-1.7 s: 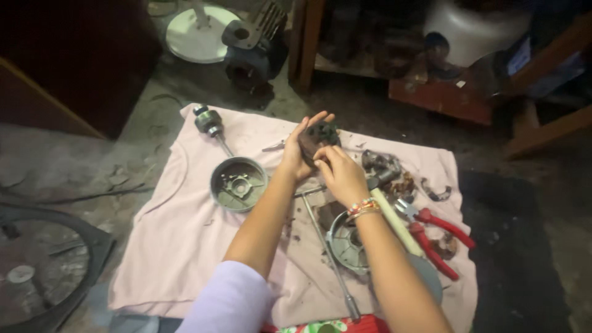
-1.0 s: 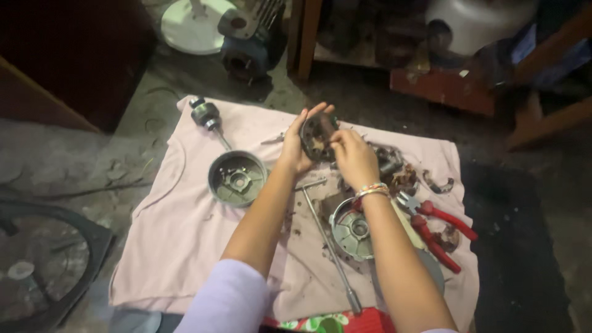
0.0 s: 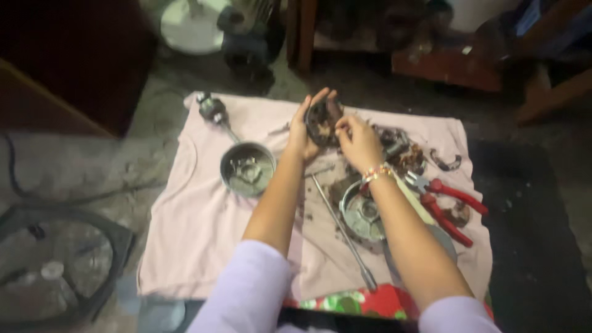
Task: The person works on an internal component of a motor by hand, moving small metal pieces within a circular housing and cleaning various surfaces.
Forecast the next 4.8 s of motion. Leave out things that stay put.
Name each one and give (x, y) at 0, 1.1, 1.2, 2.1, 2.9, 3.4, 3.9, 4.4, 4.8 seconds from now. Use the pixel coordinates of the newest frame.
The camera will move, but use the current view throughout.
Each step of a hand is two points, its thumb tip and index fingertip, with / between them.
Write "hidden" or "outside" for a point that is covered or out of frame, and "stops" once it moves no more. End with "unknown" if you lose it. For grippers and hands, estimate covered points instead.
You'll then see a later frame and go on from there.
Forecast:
folded brown sandpaper strip: (333, 114) (328, 111) (324, 117) (317, 146) (325, 137) (329, 126) (326, 128) (315, 125) (324, 126)
right hand: (339, 130)/(339, 126) (335, 134)/(334, 115) (332, 142)/(327, 128) (335, 140)/(330, 142) (340, 144)/(333, 144) (344, 135)/(337, 133) (343, 141)/(336, 134) (331, 140)/(326, 126) (339, 134)/(333, 125)

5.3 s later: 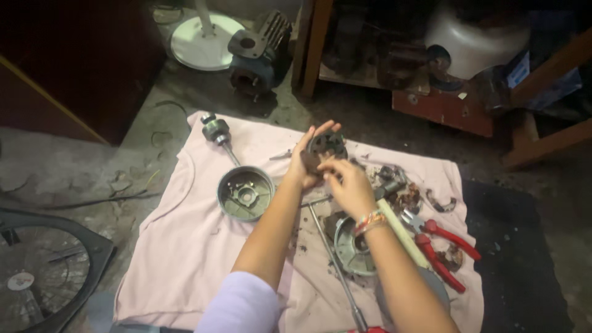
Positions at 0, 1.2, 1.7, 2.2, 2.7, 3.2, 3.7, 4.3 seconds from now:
folded brown sandpaper strip: (313, 163) (336, 145) (326, 147) (320, 157) (332, 156) (318, 165) (322, 163) (329, 153)
right hand: (327, 176)/(323, 168) (338, 168)/(336, 153) (339, 161)/(334, 155) (337, 162)/(334, 158) (344, 163)/(340, 160) (337, 172)/(332, 167) (336, 181)/(333, 176) (336, 174)/(334, 167)

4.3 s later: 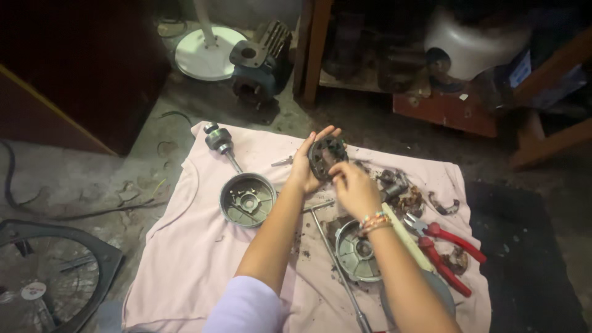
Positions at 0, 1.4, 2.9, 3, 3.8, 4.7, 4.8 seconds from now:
dark round slotted stator core: (327, 158) (329, 159) (327, 159) (327, 159) (327, 161) (335, 168) (336, 167)
folded brown sandpaper strip: (329, 159) (361, 159) (333, 164) (330, 164) (336, 155) (326, 165) (323, 165)
left hand: (312, 132)/(332, 126) (312, 134)/(331, 128) (313, 134)/(333, 127) (312, 133)/(332, 128) (312, 135)/(333, 130) (329, 141)/(350, 138) (329, 141)/(349, 138)
right hand: (337, 179)/(335, 173) (374, 162)/(362, 150) (332, 174)/(341, 165) (330, 175)/(338, 164) (343, 157)/(337, 150) (327, 167)/(326, 160) (323, 169)/(322, 162)

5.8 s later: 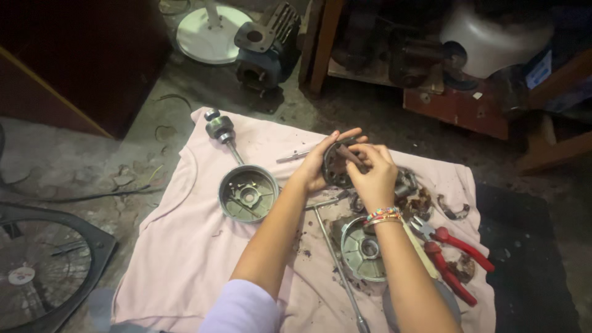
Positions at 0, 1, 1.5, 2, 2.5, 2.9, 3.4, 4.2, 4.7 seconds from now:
folded brown sandpaper strip: (350, 156) (355, 149) (335, 170) (344, 164) (339, 156) (342, 163) (346, 163) (356, 149) (343, 150)
right hand: (350, 161)/(352, 148) (352, 152)/(359, 143) (333, 162)/(342, 163) (343, 156)/(350, 158) (337, 159)/(345, 158) (340, 159)/(347, 160) (342, 158)/(352, 158) (356, 155)/(361, 141) (342, 164)/(339, 156)

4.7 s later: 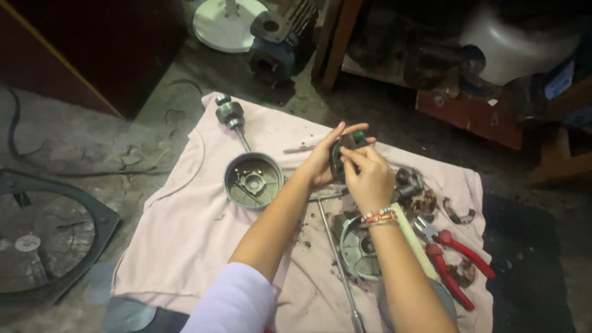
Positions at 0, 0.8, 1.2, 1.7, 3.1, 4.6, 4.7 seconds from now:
folded brown sandpaper strip: (348, 146) (346, 148) (350, 147) (351, 146) (349, 165) (353, 149) (342, 164)
right hand: (345, 159)/(343, 151) (346, 163)/(341, 156) (351, 158)/(347, 151) (348, 159)/(346, 152) (347, 167)/(345, 162) (348, 158)/(350, 154) (338, 168)/(340, 165)

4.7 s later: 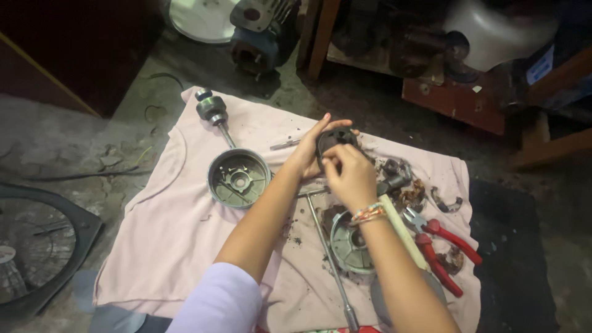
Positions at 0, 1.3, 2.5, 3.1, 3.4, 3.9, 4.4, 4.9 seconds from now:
folded brown sandpaper strip: (330, 157) (321, 157) (331, 157) (329, 151) (326, 158) (335, 154) (330, 155) (344, 143)
left hand: (327, 112)/(351, 122) (319, 108)/(350, 123) (312, 105)/(350, 120) stops
right hand: (326, 162)/(328, 158) (322, 163)/(322, 160) (327, 162)/(329, 159) (325, 159)/(327, 158) (323, 163)/(323, 161) (331, 158)/(332, 155) (329, 160)/(329, 157) (344, 150)/(346, 147)

